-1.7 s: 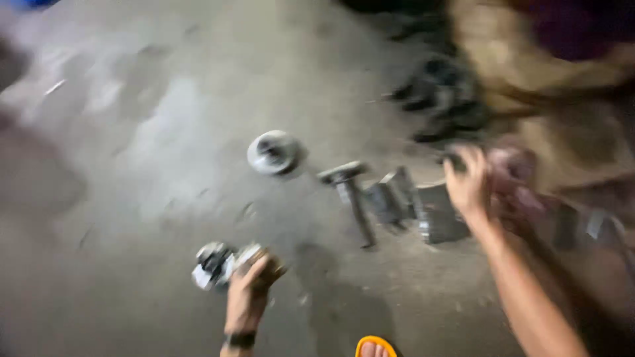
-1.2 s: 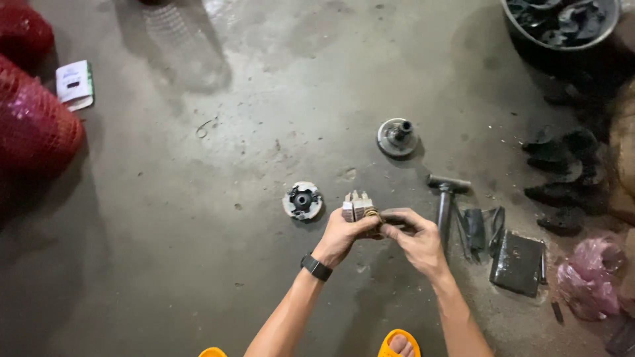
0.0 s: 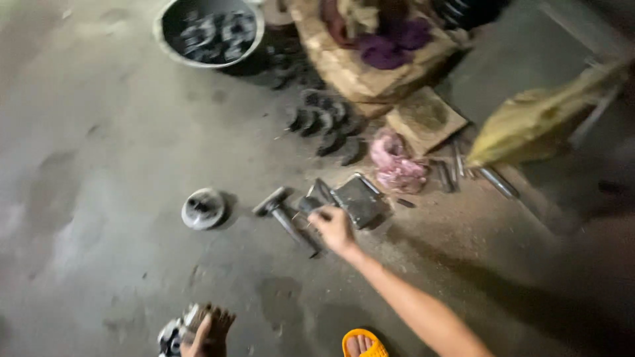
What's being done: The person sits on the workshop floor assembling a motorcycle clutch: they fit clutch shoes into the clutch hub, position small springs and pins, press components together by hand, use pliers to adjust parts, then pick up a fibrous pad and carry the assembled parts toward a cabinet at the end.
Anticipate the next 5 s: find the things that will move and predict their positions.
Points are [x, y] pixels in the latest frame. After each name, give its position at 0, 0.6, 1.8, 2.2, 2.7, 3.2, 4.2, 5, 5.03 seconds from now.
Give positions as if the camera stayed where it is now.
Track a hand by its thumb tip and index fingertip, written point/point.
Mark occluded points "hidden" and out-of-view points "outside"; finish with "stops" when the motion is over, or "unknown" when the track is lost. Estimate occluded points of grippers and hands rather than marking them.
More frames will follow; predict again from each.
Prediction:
stack of metal clutch shoes: [208, 323] hidden [162, 355] [220, 301] [217, 310] [201, 316] [205, 334] [209, 315] [208, 314]
small dark fibrous pad: [323, 215] hidden [243, 294] hidden hidden hidden [234, 290] [232, 276] [228, 284]
thin yellowish rubber band: hidden hidden [208, 327] [219, 300] [213, 308] [207, 316] [210, 328] [213, 316] [212, 315]
right hand: [315, 214]/[314, 213] [350, 178]/[354, 174] [235, 314]/[231, 310] [210, 291]/[214, 292] [236, 293]/[225, 311] [224, 294]/[196, 316] [227, 316]/[222, 313] [222, 285]/[216, 278] [223, 294]/[216, 285]

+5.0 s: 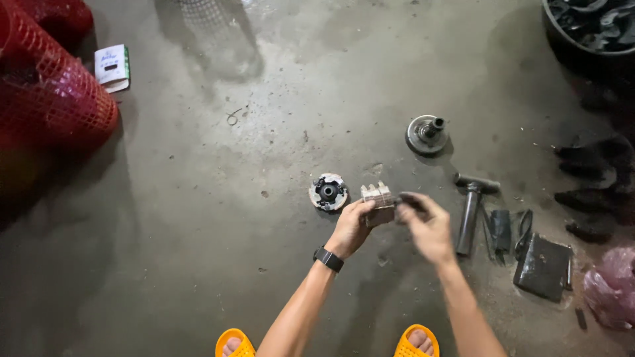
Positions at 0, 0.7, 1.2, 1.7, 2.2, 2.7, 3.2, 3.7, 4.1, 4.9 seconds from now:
stack of metal clutch shoes: [378, 204] [366, 197] [443, 224] outside outside outside outside outside outside outside
small dark fibrous pad: [413, 203] [409, 195] [549, 284] outside outside hidden hidden outside outside outside
left hand: [372, 203]/[385, 197] [369, 194]/[372, 188] [455, 233]/[454, 221] outside unknown
right hand: [403, 205]/[402, 193] [399, 205]/[399, 187] [532, 283]/[539, 258] outside unknown

